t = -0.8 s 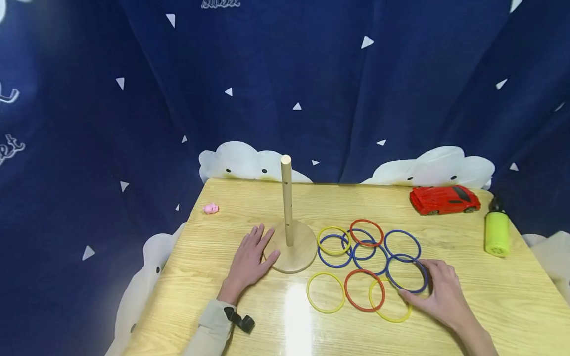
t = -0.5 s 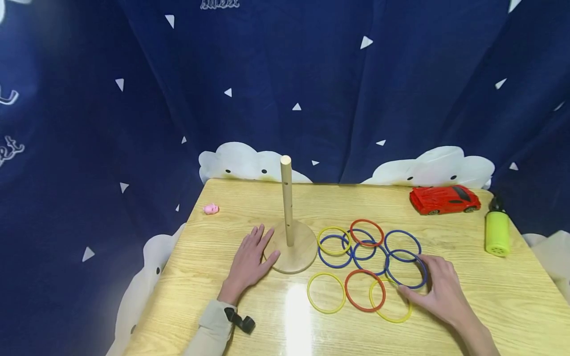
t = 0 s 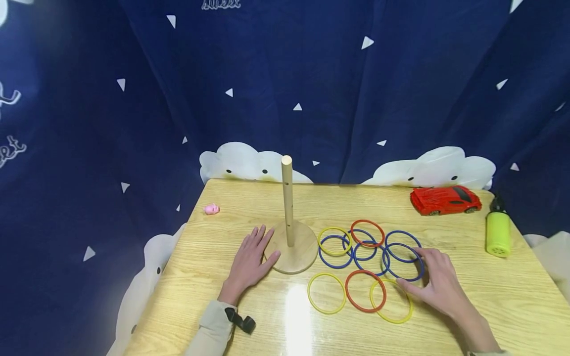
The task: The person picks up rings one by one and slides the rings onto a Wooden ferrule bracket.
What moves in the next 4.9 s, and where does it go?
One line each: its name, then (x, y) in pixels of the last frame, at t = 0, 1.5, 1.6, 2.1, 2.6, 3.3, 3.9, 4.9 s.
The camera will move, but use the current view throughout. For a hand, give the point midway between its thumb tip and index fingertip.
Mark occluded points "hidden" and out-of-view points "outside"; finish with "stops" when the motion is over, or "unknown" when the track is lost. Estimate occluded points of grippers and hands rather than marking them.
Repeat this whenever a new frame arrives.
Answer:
blue plastic ring: (403, 262) (346, 194) (343, 188) (331, 161) (307, 160) (298, 190) (298, 215) (298, 236)
right hand: (407, 266) (354, 196) (351, 190) (338, 164) (314, 165) (305, 192) (304, 217) (303, 237)

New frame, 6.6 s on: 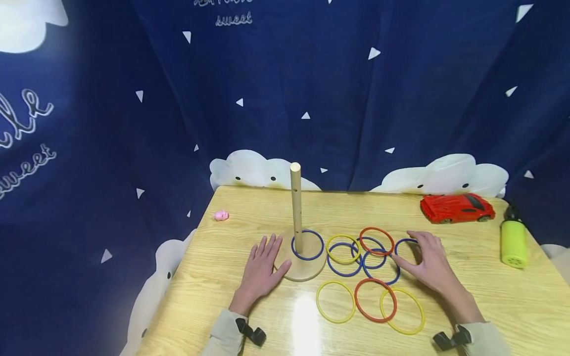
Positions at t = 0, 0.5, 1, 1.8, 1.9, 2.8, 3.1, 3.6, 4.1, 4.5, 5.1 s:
blue plastic ring: (413, 255) (413, 255) (414, 255) (416, 256) (416, 256) (407, 243) (397, 234) (376, 215) (358, 193) (344, 176) (311, 170)
right hand: (402, 244) (417, 254) (419, 257) (421, 258) (420, 258) (412, 245) (403, 235) (382, 216) (365, 195) (351, 178) (319, 172)

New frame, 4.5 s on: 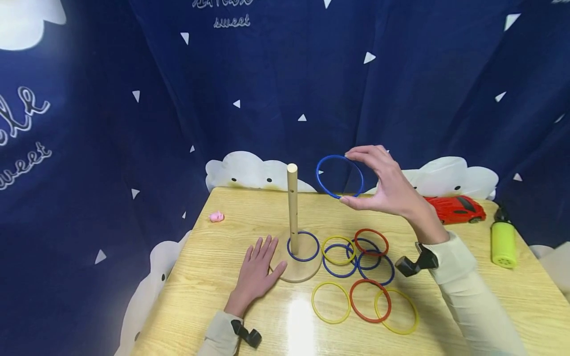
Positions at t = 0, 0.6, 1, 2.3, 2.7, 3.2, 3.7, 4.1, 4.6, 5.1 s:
blue plastic ring: (340, 177) (308, 171) (303, 192) (301, 251) (303, 257) stops
right hand: (347, 179) (316, 173) (310, 193) (305, 251) (307, 256) (310, 257) (343, 257) (373, 262) (393, 293) (396, 306)

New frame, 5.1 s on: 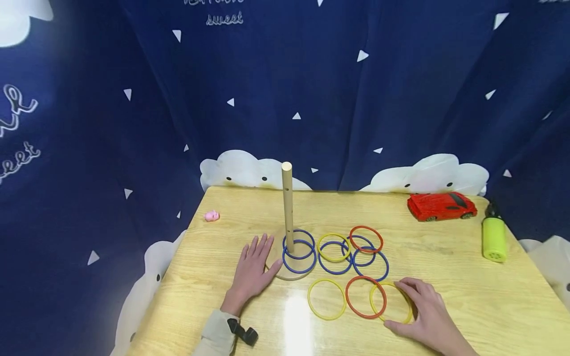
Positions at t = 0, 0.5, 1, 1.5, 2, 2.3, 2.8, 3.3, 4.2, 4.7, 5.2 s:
yellow plastic ring: (391, 305) (399, 301) (411, 290) (408, 274) (387, 255) (379, 237) (352, 218) (332, 189) (299, 176) (296, 205) (296, 229)
right hand: (391, 302) (398, 299) (411, 288) (408, 274) (389, 254) (380, 237) (356, 218) (335, 191) (302, 178) (299, 205) (298, 228)

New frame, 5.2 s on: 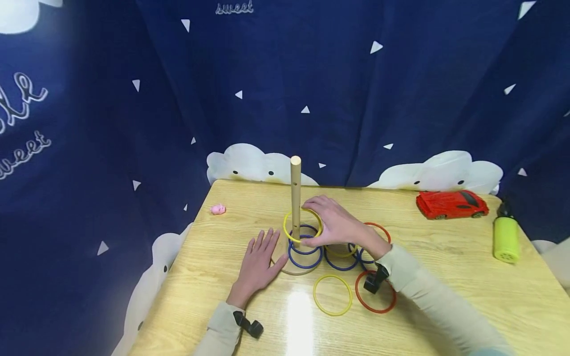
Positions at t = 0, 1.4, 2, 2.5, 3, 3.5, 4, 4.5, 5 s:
yellow plastic ring: (303, 224) (302, 237) stops
right hand: (305, 224) (312, 232) (353, 228) (377, 234) (377, 237) (377, 238) (378, 239) (379, 236) (375, 231)

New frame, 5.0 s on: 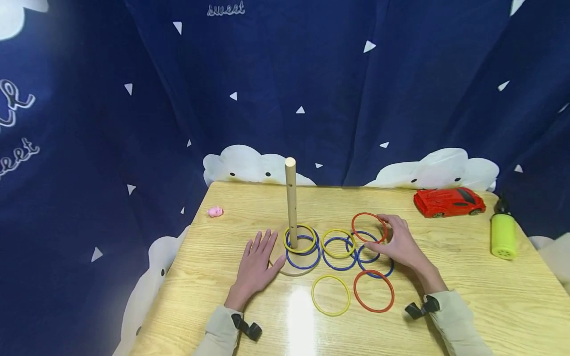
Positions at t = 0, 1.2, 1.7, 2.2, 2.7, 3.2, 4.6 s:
red plastic ring: (370, 227) (343, 190) (330, 164) (312, 157) (297, 183) (296, 229) (288, 242)
right hand: (373, 230) (348, 194) (335, 169) (319, 163) (303, 186) (300, 229) (358, 245)

